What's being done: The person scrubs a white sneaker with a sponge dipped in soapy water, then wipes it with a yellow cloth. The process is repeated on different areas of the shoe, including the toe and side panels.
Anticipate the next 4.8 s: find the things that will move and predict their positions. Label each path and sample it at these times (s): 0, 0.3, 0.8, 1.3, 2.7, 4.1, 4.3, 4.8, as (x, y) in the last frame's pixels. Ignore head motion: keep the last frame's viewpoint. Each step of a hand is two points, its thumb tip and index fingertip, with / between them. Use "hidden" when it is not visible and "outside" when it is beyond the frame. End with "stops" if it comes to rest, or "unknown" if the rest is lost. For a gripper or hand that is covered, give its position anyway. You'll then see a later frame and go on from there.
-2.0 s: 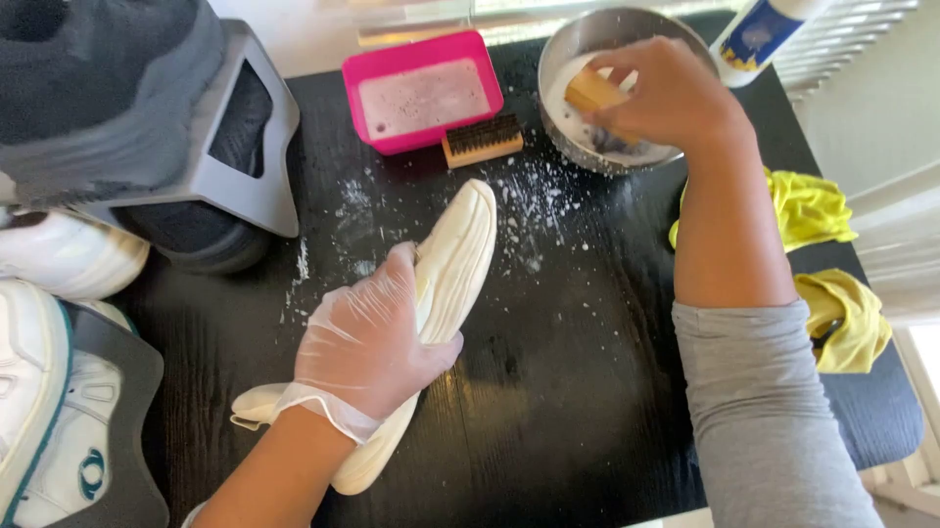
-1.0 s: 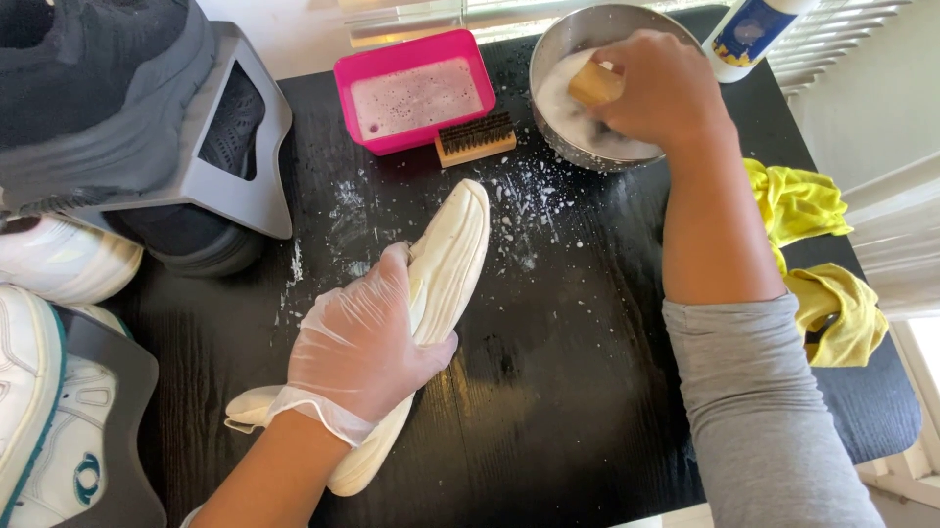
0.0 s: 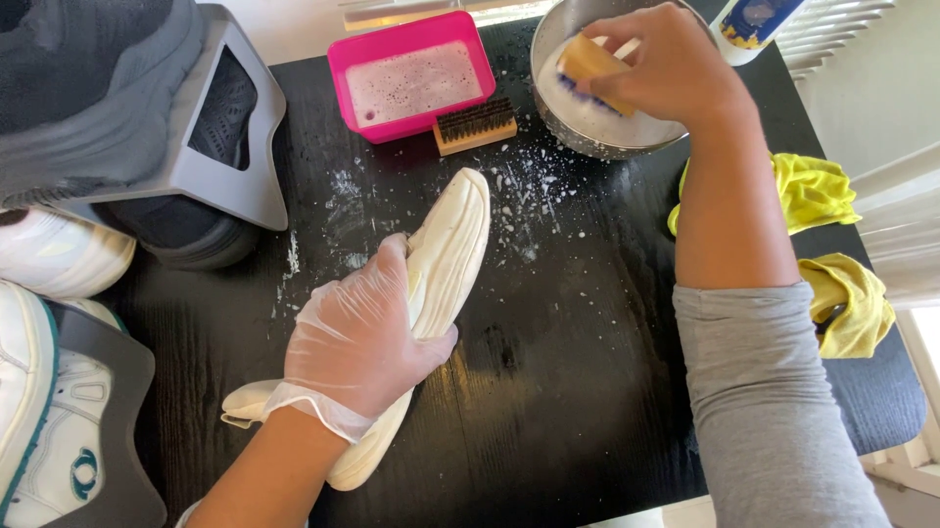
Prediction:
cream white knit sneaker: (419, 308) (418, 309) (420, 310) (427, 299) (430, 286) stops
wooden brush with blue bristles: (598, 75) (632, 35) (614, 48) (455, 44) (395, 84) (408, 21) (409, 34) (411, 42)
right hand: (585, 84)/(587, 40) (625, 52)/(633, 7) (597, 52)/(600, 15) (464, 45)/(496, 45) (408, 111)/(380, 65) (417, 39)/(405, 7) (428, 56)/(392, 6) (431, 57)/(393, 17)

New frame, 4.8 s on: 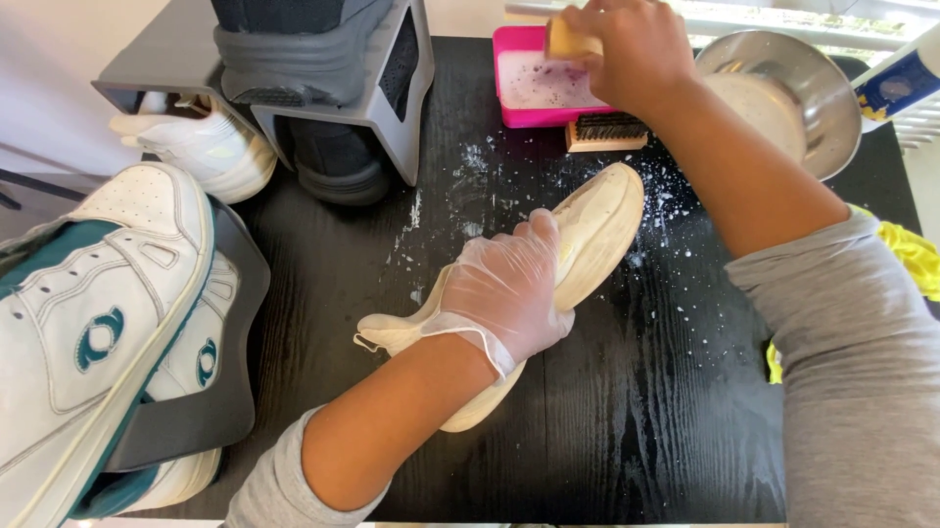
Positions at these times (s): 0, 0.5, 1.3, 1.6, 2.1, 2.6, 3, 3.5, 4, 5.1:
wooden brush with blue bristles: (576, 41) (579, 45) (593, 38) (684, 76) (737, 225) (661, 257) (647, 283) (695, 235) (636, 306) (684, 252)
left hand: (564, 321)/(536, 238) (564, 319)/(538, 234) (563, 317)/(539, 224) (566, 311)/(539, 228) (576, 318)/(545, 234) (573, 315)/(544, 233) (574, 306)/(547, 239) (583, 331)/(547, 250) (559, 320)/(547, 239) (578, 325)/(551, 254)
right hand: (589, 59)/(567, 16) (587, 66)/(580, 18) (589, 57)/(598, 29) (705, 69)/(710, 41) (861, 209)/(739, 175) (628, 277)/(622, 259) (619, 296)/(604, 292) (648, 237)/(646, 222) (598, 346)/(577, 332) (640, 257)/(629, 246)

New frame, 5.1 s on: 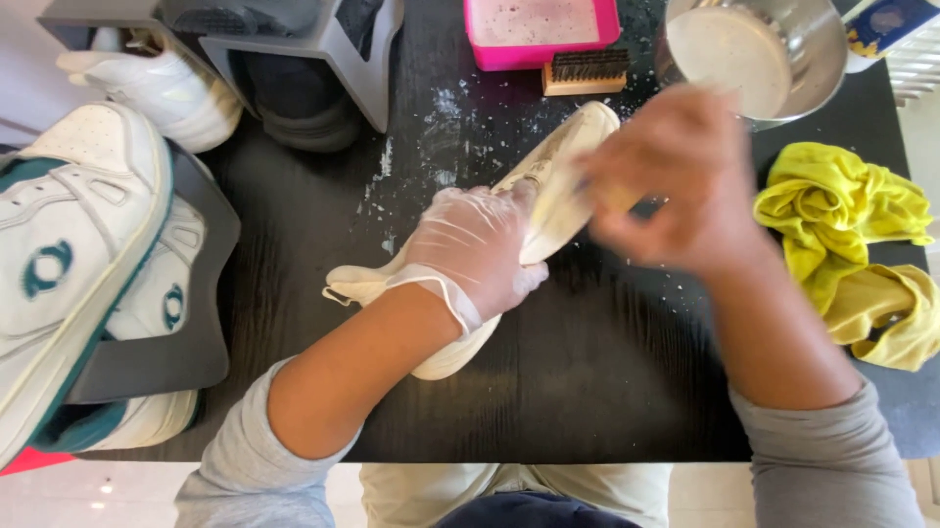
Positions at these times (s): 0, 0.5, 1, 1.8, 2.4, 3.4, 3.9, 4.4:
wooden brush with blue bristles: (632, 179) (616, 219) (629, 192) (642, 195) (679, 168) (664, 205) (603, 250) (649, 192)
left hand: (542, 273)/(515, 200) (543, 277)/(520, 190) (542, 271)/(513, 202) (547, 276)/(514, 206) (537, 286)/(535, 199) (539, 280)/(519, 201) (511, 276)/(517, 210) (514, 281)/(516, 203)
right hand: (587, 186)/(578, 175) (570, 235)/(562, 228) (593, 197)/(576, 195) (608, 194)/(601, 183) (650, 167)/(642, 139) (615, 211)/(607, 206) (571, 286)/(562, 265) (601, 208)/(601, 209)

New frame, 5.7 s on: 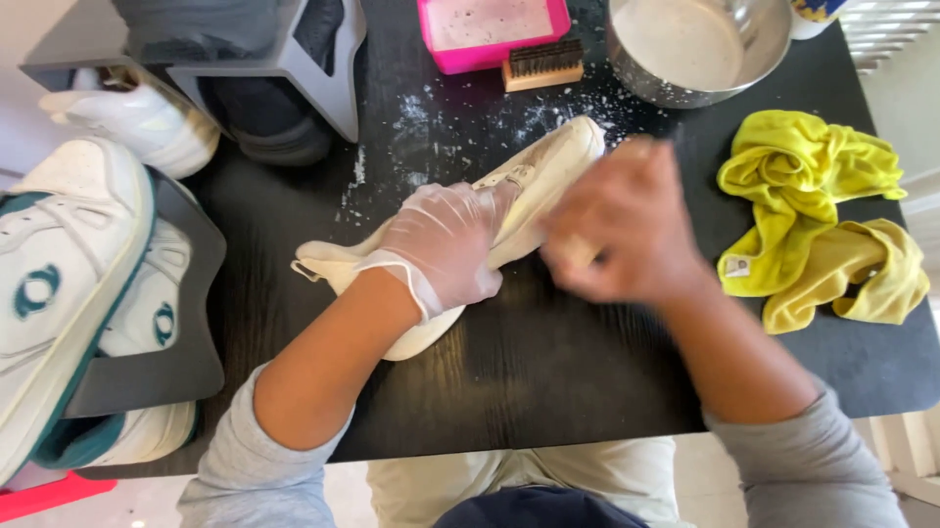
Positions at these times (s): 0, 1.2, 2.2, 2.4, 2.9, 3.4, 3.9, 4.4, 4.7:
wooden brush with blue bristles: (590, 235) (605, 186) (627, 166) (578, 234) (636, 163) (636, 200) (585, 231) (695, 135) (695, 172)
left hand: (484, 273)/(502, 206) (486, 274)/(486, 211) (487, 276)/(494, 208) (484, 278)/(490, 213) (490, 279)/(509, 216) (489, 284)/(510, 212) (492, 263)/(500, 209) (504, 285)/(503, 206) (504, 284)/(495, 199)
right hand: (548, 230)/(546, 226) (551, 197)/(544, 176) (581, 172)/(577, 166) (542, 236)/(533, 234) (600, 179)/(595, 169) (592, 205)/(589, 198) (527, 246)/(515, 240) (653, 130)/(640, 108) (759, 147)/(712, 139)

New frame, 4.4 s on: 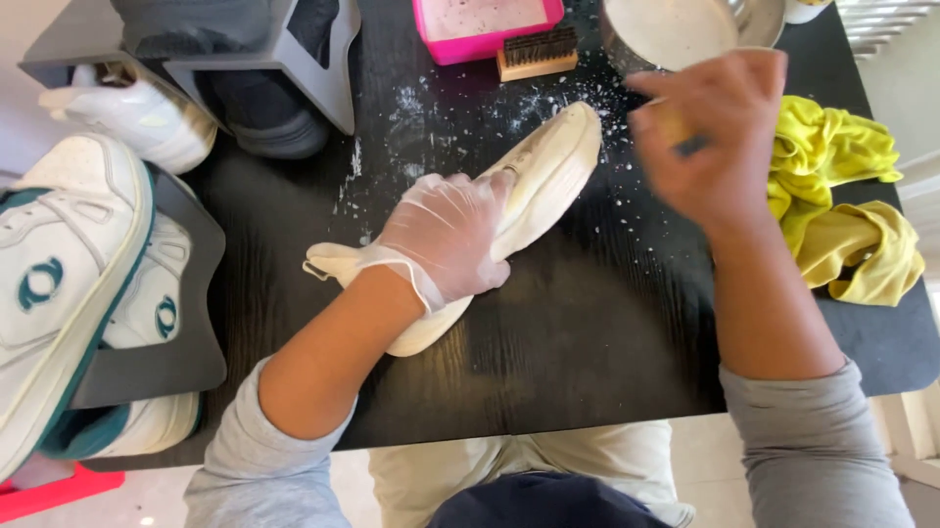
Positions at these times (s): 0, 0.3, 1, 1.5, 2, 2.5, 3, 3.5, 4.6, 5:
cream white knit sneaker: (508, 205) (507, 200) (487, 223) (490, 214) (490, 217) (489, 220) (491, 221) (490, 220) (484, 209) (480, 212)
wooden brush with blue bristles: (683, 117) (684, 154) (650, 177) (567, 215) (623, 160) (570, 218) (650, 137) (612, 198) (597, 184) (600, 168)
left hand: (499, 273)/(496, 195) (500, 272)/(489, 188) (513, 266)/(475, 191) (504, 264)/(484, 198) (501, 267)/(489, 191) (500, 269)/(497, 198) (501, 263)/(495, 205) (501, 266)/(488, 200) (491, 250)/(487, 182) (498, 256)/(487, 184)
right hand: (642, 114)/(629, 92) (746, 127)/(700, 121) (652, 164)/(657, 128) (508, 256)/(550, 193) (523, 226)/(578, 165) (543, 215)/(619, 156) (575, 174)/(635, 131) (564, 202)/(644, 146) (540, 212)/(570, 159) (551, 177)/(588, 139)

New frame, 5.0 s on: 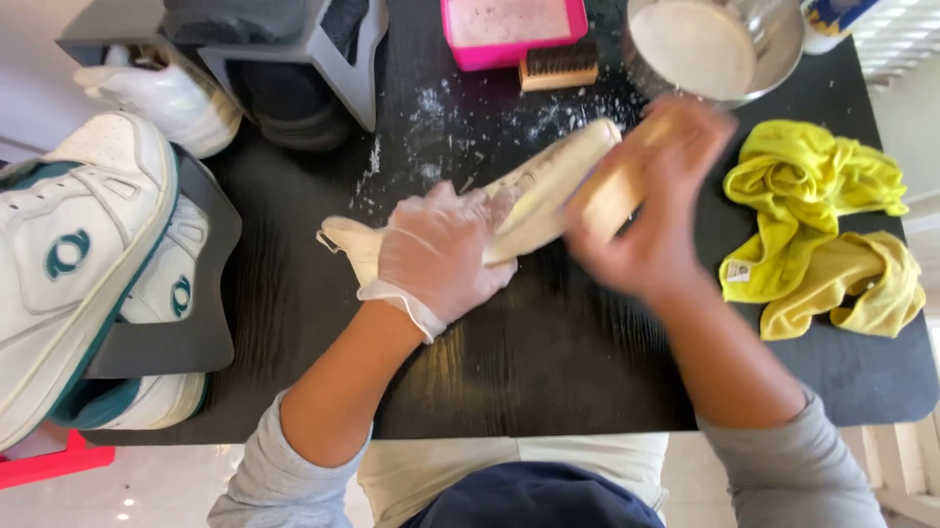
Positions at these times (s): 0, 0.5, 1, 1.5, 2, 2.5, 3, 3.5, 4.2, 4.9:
wooden brush with blue bristles: (624, 183) (653, 147) (673, 117) (571, 235) (594, 185) (682, 144) (618, 198) (576, 215) (679, 137) (625, 175)
left hand: (515, 262)/(510, 191) (517, 266)/(517, 194) (513, 262)/(514, 191) (510, 262)/(508, 186) (498, 262)/(483, 197) (510, 267)/(488, 210) (508, 267)/(500, 201) (509, 265)/(496, 206) stops
right hand: (576, 188)/(615, 155) (617, 165)/(641, 125) (626, 132)/(657, 103) (523, 256)/(559, 207) (512, 249)/(546, 201) (619, 157)/(662, 124) (564, 220)/(598, 170) (527, 246)/(559, 201) (644, 148)/(664, 112) (574, 206)/(602, 160)

